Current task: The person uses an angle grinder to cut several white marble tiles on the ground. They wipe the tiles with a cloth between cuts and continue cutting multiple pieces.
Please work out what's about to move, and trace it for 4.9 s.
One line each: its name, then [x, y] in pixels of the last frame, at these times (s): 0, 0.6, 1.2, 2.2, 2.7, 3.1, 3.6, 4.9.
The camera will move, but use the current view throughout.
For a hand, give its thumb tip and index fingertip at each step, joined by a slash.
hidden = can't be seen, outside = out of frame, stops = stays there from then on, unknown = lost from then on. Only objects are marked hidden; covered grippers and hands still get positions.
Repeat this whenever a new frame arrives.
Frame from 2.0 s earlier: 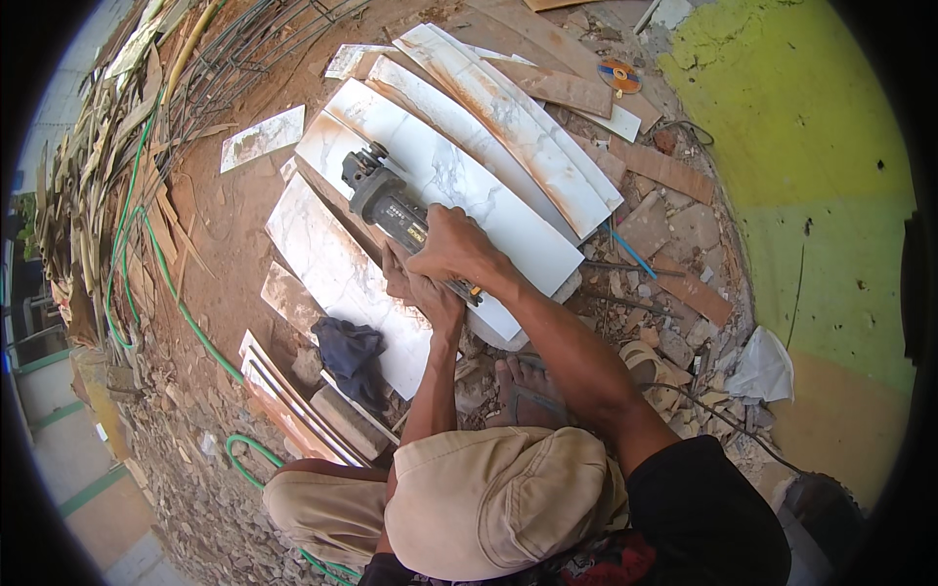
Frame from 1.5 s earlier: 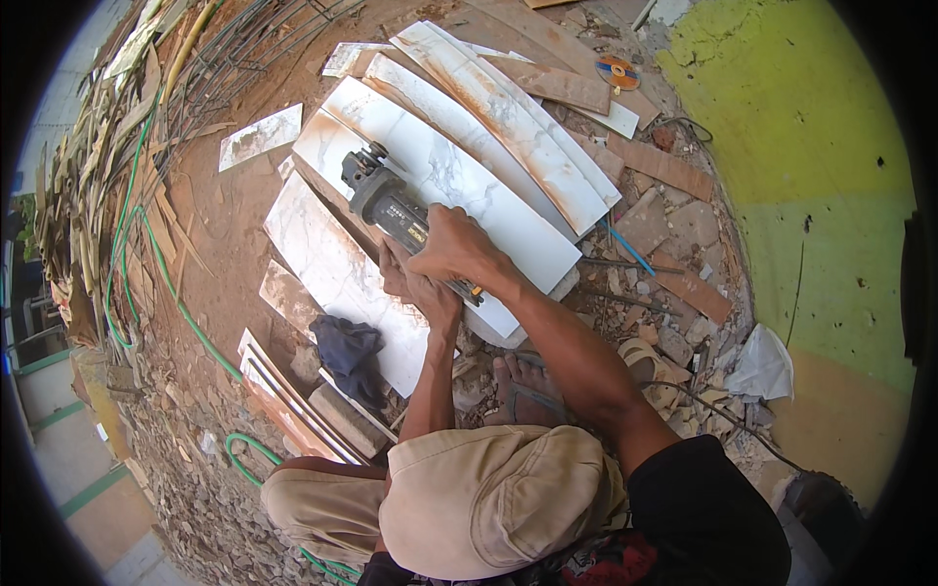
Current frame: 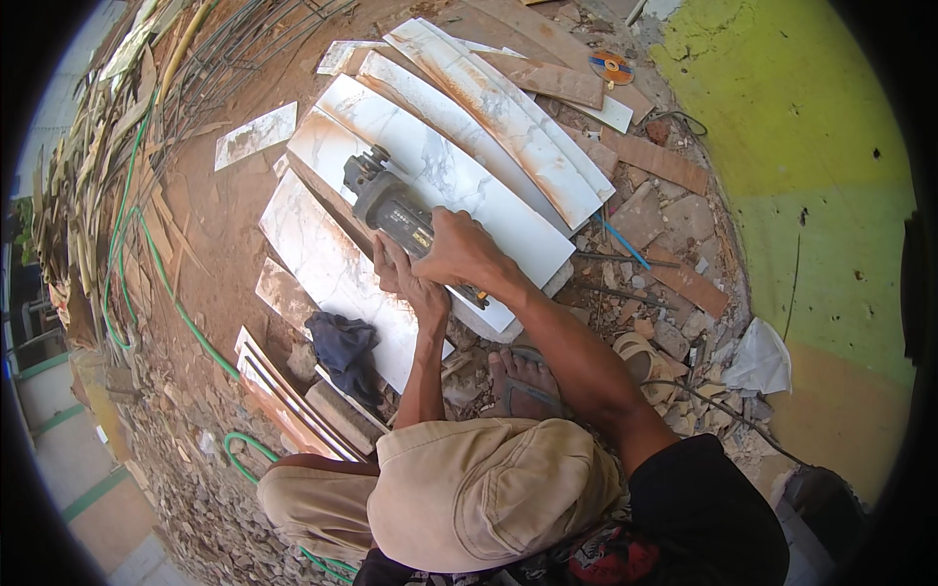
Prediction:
grey angle grinder: [407, 226] [415, 233] [423, 239] [432, 246] [437, 250] [442, 254] [449, 260] [659, 166]
left hand: [430, 253]/[384, 230] [414, 252]/[384, 233] [412, 254]/[387, 233] [410, 253]/[395, 231] [409, 253]/[390, 230] [409, 255]/[386, 230] [411, 258]/[383, 230] [549, 305]/[472, 278]
right hand: [422, 263]/[443, 236] [425, 274]/[452, 244] [433, 276]/[456, 249] [456, 289]/[469, 257] [461, 292]/[474, 262] [466, 297]/[479, 265] [475, 302]/[483, 270] [628, 252]/[653, 207]

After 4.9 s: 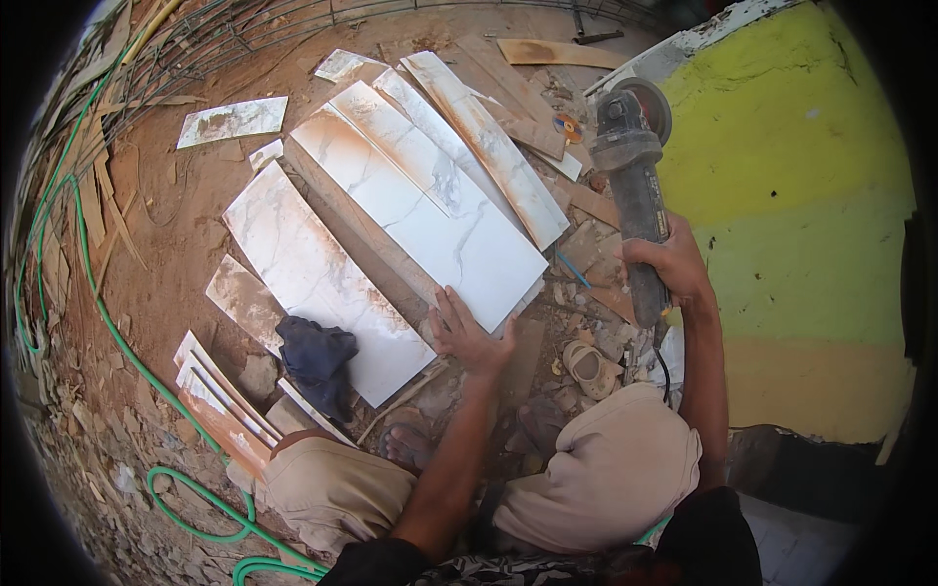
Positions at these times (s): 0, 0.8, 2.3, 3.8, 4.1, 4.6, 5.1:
grey angle grinder: [639, 198] [569, 212] [440, 256] stops
left hand: [512, 317]/[448, 291] [493, 326]/[427, 296] [440, 303]/[398, 233] [444, 302]/[397, 232] [444, 303]/[394, 232] stops
right hand: [620, 250]/[628, 225] [567, 257]/[569, 240] [466, 296]/[465, 271] [458, 294]/[458, 268] [461, 295]/[460, 270] [460, 296]/[460, 270] [453, 302]/[458, 272]

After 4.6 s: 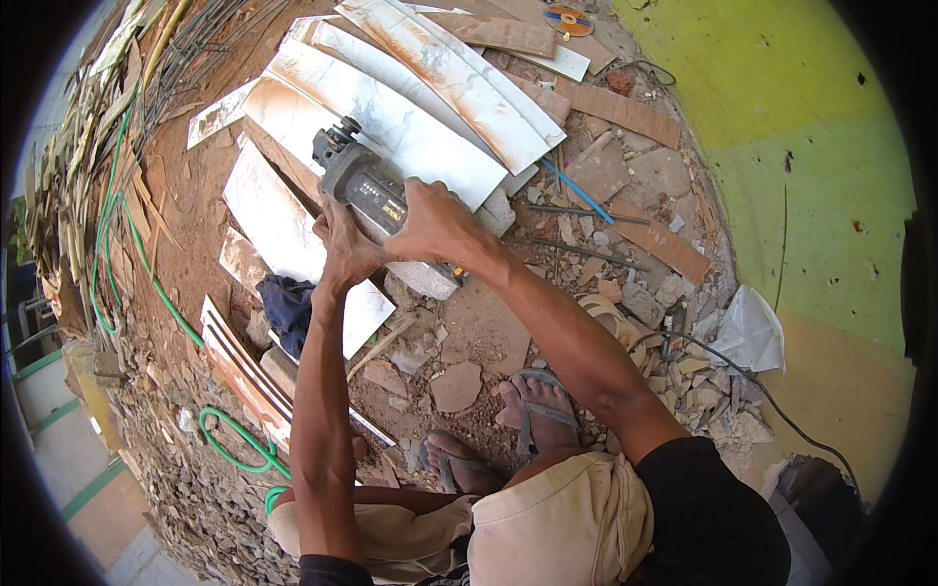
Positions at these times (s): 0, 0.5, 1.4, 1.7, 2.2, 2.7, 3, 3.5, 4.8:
grey angle grinder: [378, 199] [381, 202] [392, 210] [396, 213] [402, 219] [411, 224] [416, 227] [423, 234] [443, 250]
left hand: [413, 254]/[347, 175] [414, 255]/[348, 171] [409, 259]/[331, 173] [410, 261]/[331, 173] [408, 262]/[324, 178] stops
right hand: [403, 242]/[418, 209] [399, 249]/[421, 211] [415, 257]/[433, 223] [421, 258]/[437, 224] [420, 261]/[442, 228] [435, 267]/[450, 233] [443, 270]/[454, 234] [447, 277]/[460, 244] [467, 296]/[479, 263]

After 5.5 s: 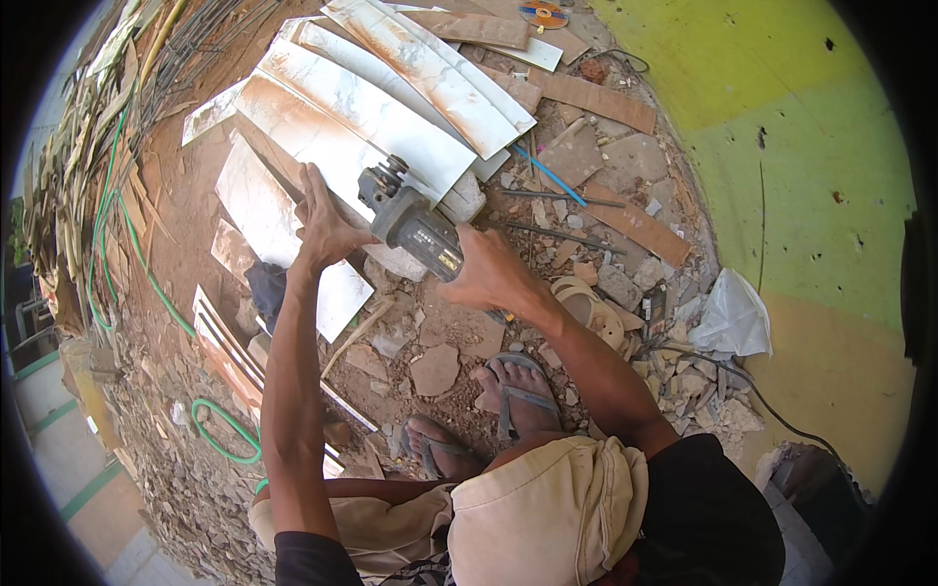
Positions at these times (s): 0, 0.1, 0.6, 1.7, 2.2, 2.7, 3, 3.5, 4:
grey angle grinder: [429, 242] [432, 241] [440, 245] [469, 264] [560, 238] [688, 191] [609, 121] [606, 102] [612, 111]
large white marble tile: [350, 123] [351, 121] [351, 118] [351, 119] [346, 122] [342, 116] [346, 123] [354, 122] [376, 127]
left hand: [387, 242]/[307, 166] [385, 239]/[308, 163] [390, 236]/[308, 162] [397, 232]/[311, 161] [408, 224]/[326, 172] [432, 125]/[330, 142] [410, 99]/[311, 136] [413, 107]/[312, 144] [447, 123]/[337, 149]
right hand: [451, 281]/[464, 252] [453, 281]/[466, 251] [463, 289]/[476, 257] [481, 303]/[486, 255] [554, 311]/[568, 267] [644, 264]/[669, 226] [586, 183]/[603, 158] [588, 159]/[599, 140] [590, 162]/[602, 144]

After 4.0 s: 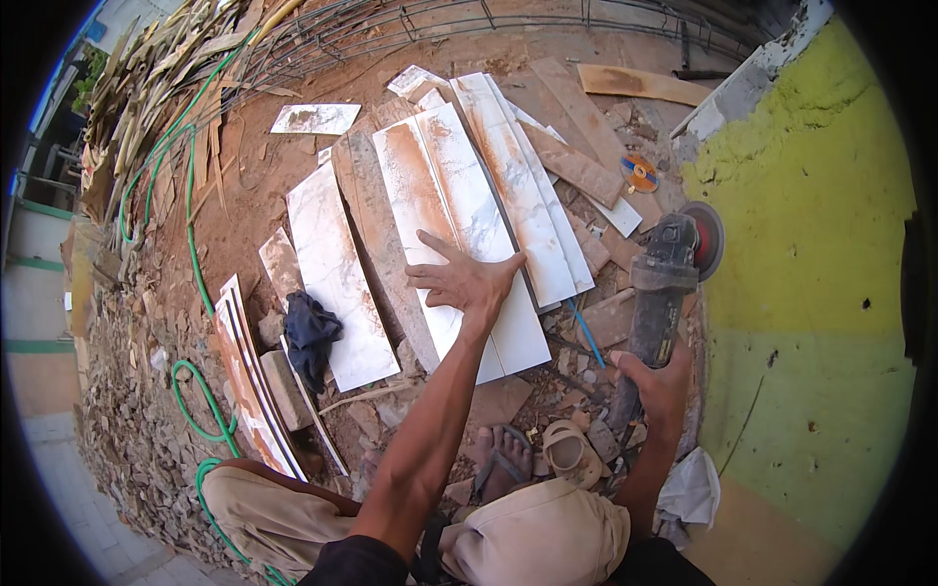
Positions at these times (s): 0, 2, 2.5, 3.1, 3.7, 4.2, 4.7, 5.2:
grey angle grinder: [657, 315] [427, 183] [422, 160] [422, 161] [421, 159] stops
large white marble tile: [456, 233] [483, 211] [487, 204] stops
left hand: [517, 256]/[414, 237] [506, 354]/[456, 275] [507, 347]/[461, 270] [507, 342]/[463, 270] unknown
right hand: [621, 354]/[637, 338] [430, 221]/[450, 200] [427, 196]/[443, 182] [424, 197]/[440, 184] [424, 196]/[439, 183] [423, 191]/[440, 178] [421, 188]/[437, 176] [421, 187]/[435, 173]

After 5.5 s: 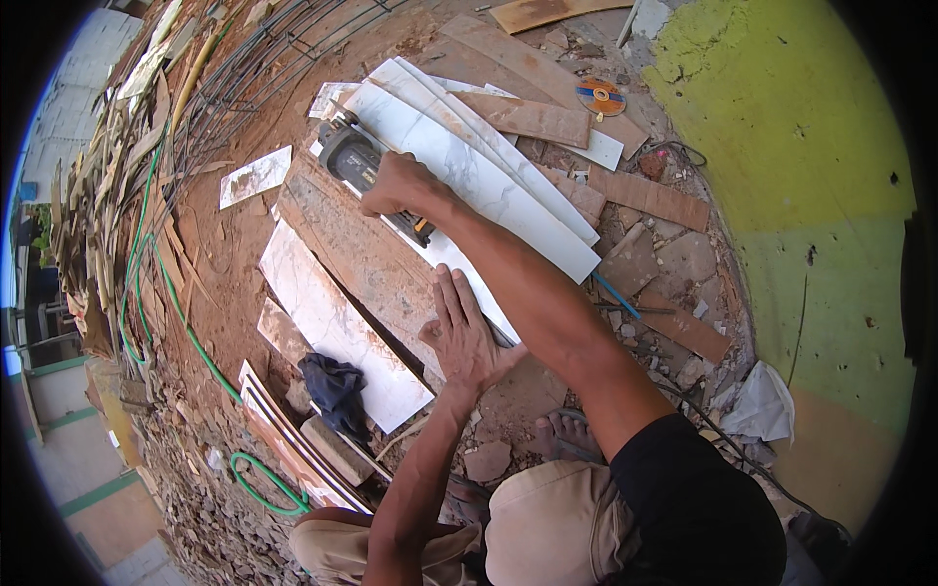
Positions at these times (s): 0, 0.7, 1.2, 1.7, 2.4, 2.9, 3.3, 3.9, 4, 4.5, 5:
grey angle grinder: [363, 174] [371, 180] [377, 183] [383, 187] [392, 199] [397, 203] [403, 207] [409, 213] [411, 213] [417, 219] [421, 222]
right hand: [380, 209]/[391, 185] [389, 216]/[406, 195] [396, 220]/[412, 202] [399, 225]/[415, 203] [414, 238]/[422, 213] [418, 243]/[430, 218] [423, 247]/[438, 220] [428, 254]/[444, 226] [431, 254]/[447, 226] [437, 260]/[452, 234] [441, 265]/[456, 239]

